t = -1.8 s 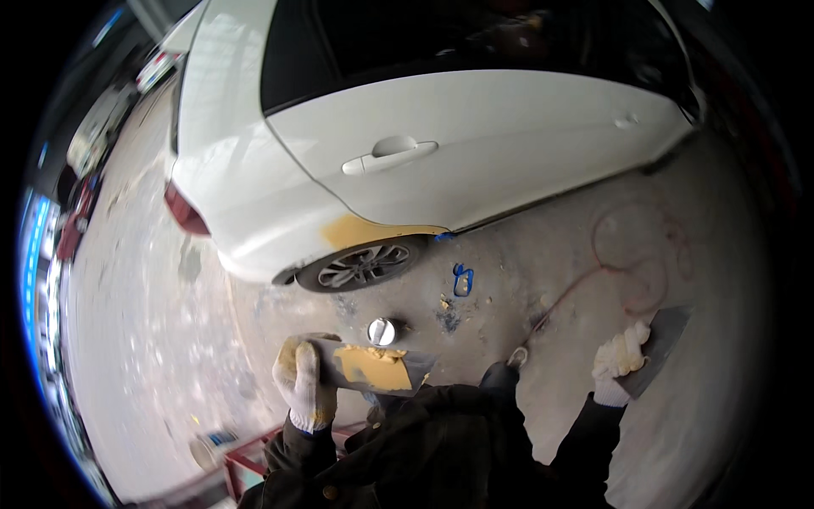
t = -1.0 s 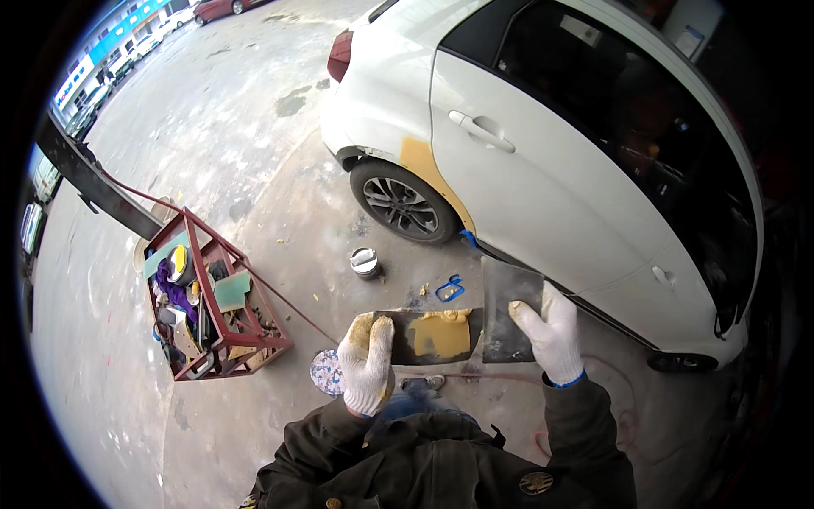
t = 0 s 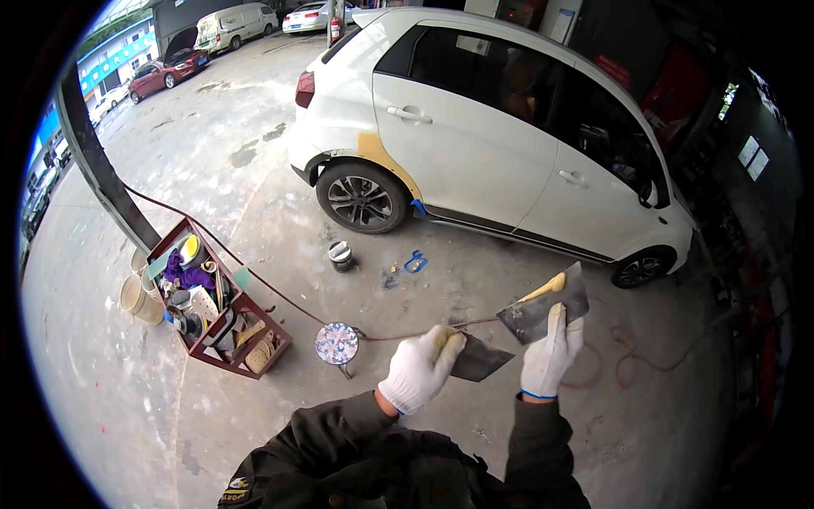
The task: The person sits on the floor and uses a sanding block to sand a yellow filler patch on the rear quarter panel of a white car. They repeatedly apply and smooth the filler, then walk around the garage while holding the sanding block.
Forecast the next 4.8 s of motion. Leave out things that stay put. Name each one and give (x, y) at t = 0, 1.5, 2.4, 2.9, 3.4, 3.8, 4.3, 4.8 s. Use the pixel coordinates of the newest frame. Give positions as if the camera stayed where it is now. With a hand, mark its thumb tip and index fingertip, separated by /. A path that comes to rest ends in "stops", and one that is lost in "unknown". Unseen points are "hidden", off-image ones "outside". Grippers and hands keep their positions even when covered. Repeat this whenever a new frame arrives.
flat metal putty scraper: (476, 358) (233, 506) outside hidden hidden outside outside outside
flat metal putty scraper: (544, 304) outside hidden hidden hidden hidden outside outside
left hand: (460, 342)/(454, 340) outside outside outside unknown
right hand: (552, 310)/(554, 291) outside unknown

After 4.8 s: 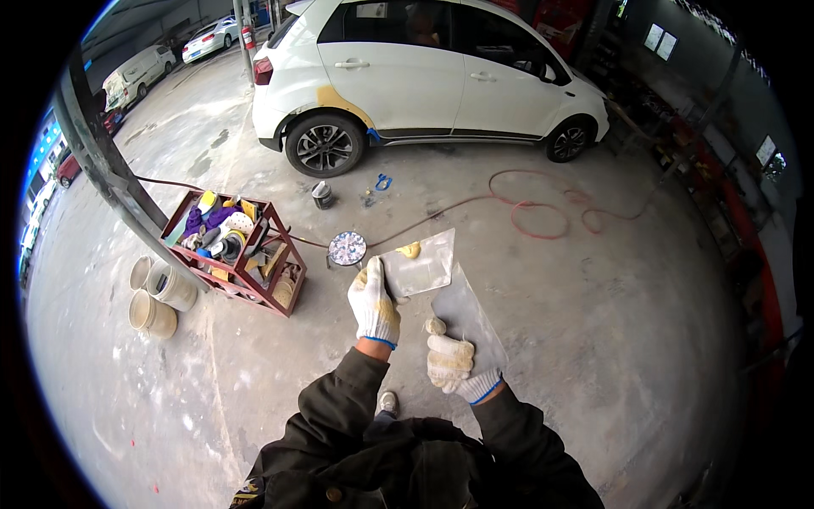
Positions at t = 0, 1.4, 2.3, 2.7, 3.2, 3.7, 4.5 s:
flat metal putty scraper: (418, 265) (504, 290) (679, 291) (691, 251) (691, 289) (727, 286) (752, 278)
flat metal putty scraper: (468, 321) hidden (701, 307) (702, 340) hidden hidden (756, 301)
left hand: (372, 260)/(386, 266) (478, 244)/(480, 251) (678, 255)/(675, 263) (683, 227)/(686, 236) (686, 282)/(691, 274) (726, 276)/(726, 279) (751, 274)/(751, 275)
right hand: (456, 316)/(441, 332) (478, 290)/(459, 292) (699, 314)/(697, 309) (707, 334)/(700, 336) unknown

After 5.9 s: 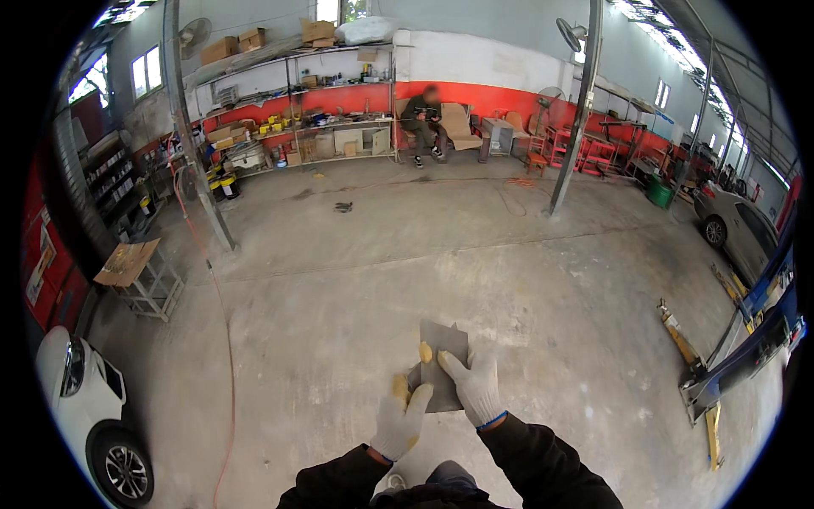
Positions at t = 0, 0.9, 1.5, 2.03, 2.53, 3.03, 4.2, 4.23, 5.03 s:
flat metal putty scraper: (418, 373) (383, 198) (370, 172) (365, 150) (351, 137) (331, 134) (271, 133) (268, 133) (223, 139)
flat metal putty scraper: (444, 365) (397, 195) (384, 153) (371, 135) (357, 133) (346, 135) (276, 126) (273, 126) (236, 142)
left hand: (425, 385)/(423, 374) (388, 198)/(385, 200) (369, 177)/(370, 177) (368, 151)/(367, 152) (349, 132)/(353, 136) (334, 133)/(331, 136) (267, 131)/(267, 134) (264, 132)/(264, 134) (218, 138)/(218, 140)
right hand: (444, 354)/(442, 353) (398, 184)/(396, 189) (381, 149)/(381, 153) (368, 131)/(367, 135) (357, 129)/(354, 132) (347, 130)/(346, 132) (276, 126)/(276, 126) (274, 127)/(273, 127) (235, 141)/(236, 143)

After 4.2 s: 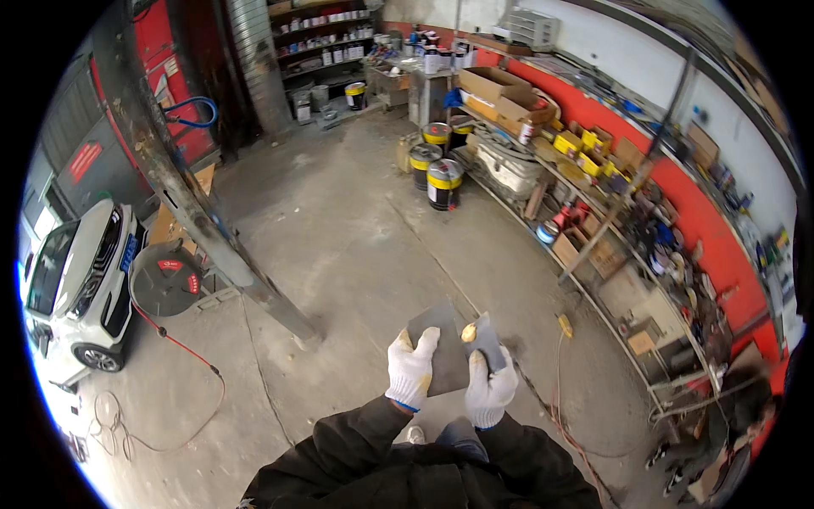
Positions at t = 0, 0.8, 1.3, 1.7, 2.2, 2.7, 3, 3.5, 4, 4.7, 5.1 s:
flat metal putty scraper: (440, 346) (367, 159) (373, 128) (357, 110) (322, 82) (314, 74) (323, 73) (334, 64) (333, 50) (356, 44) (338, 55)
flat metal putty scraper: (486, 344) (421, 182) (393, 131) (362, 99) (338, 76) (328, 80) (332, 78) (341, 57) (339, 51) (366, 45) (376, 46)
left hand: (433, 328)/(434, 324) (354, 145)/(355, 149) (367, 120)/(366, 127) (352, 102)/(352, 107) (317, 80)/(316, 82) (314, 74)/(311, 76) (324, 73)/(320, 73) (334, 61)/(333, 64) (330, 48)/(331, 50) (354, 42)/(356, 45) (334, 53)/(336, 56)
right hand: (479, 353)/(483, 344) (420, 174)/(416, 184) (378, 133)/(370, 144) (353, 130)/(348, 136) (341, 75)/(342, 79) (330, 77)/(330, 79) (333, 76)/(332, 78) (342, 55)/(343, 57) (338, 52)/(338, 53) (366, 45)/(366, 45) (376, 45)/(378, 45)

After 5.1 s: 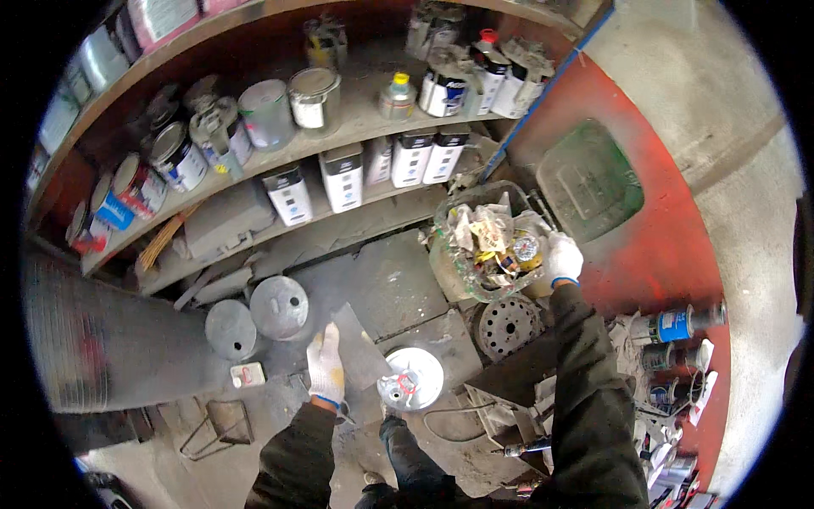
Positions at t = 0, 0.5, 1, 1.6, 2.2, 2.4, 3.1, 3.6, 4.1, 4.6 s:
flat metal putty scraper: (357, 347) (322, 376) (332, 393) (316, 410) (248, 470) outside hidden hidden hidden hidden
flat metal putty scraper: (544, 242) (537, 259) (510, 294) (507, 314) (329, 411) outside hidden hidden hidden hidden
left hand: (329, 327)/(340, 327) (291, 358)/(306, 355) (303, 377)/(315, 377) (288, 396)/(300, 393) (221, 467)/(220, 448) outside unknown
right hand: (545, 240)/(550, 240) (537, 243)/(541, 248) (521, 285)/(515, 291) (512, 306)/(507, 307) (326, 411)/(315, 427) outside unknown

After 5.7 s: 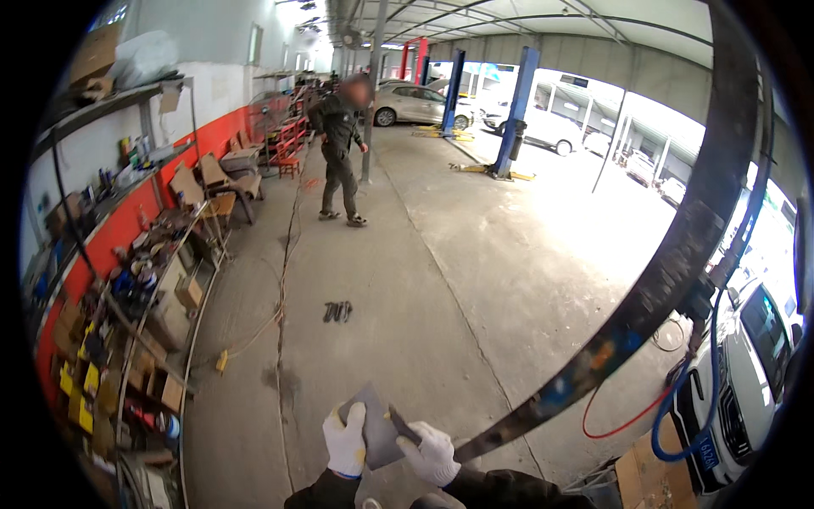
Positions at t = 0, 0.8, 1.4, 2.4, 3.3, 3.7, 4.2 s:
flat metal putty scraper: (374, 426) (420, 225) (470, 203) (526, 198) (538, 178) (537, 179) (548, 179)
flat metal putty scraper: (403, 426) (436, 252) (489, 190) hidden hidden (562, 141) (565, 142)
left hand: (358, 403)/(360, 402) (425, 227)/(419, 226) (464, 191)/(467, 199) (525, 190)/(524, 195) (533, 171)/(534, 176) (532, 172)/(532, 176) (546, 176)/(544, 178)
right hand: (398, 440)/(402, 426) (440, 245)/(434, 246) (492, 190)/(493, 190) (555, 234)/(556, 235) (558, 150)/(560, 151) (564, 142)/(565, 142) (569, 146)/(570, 147)

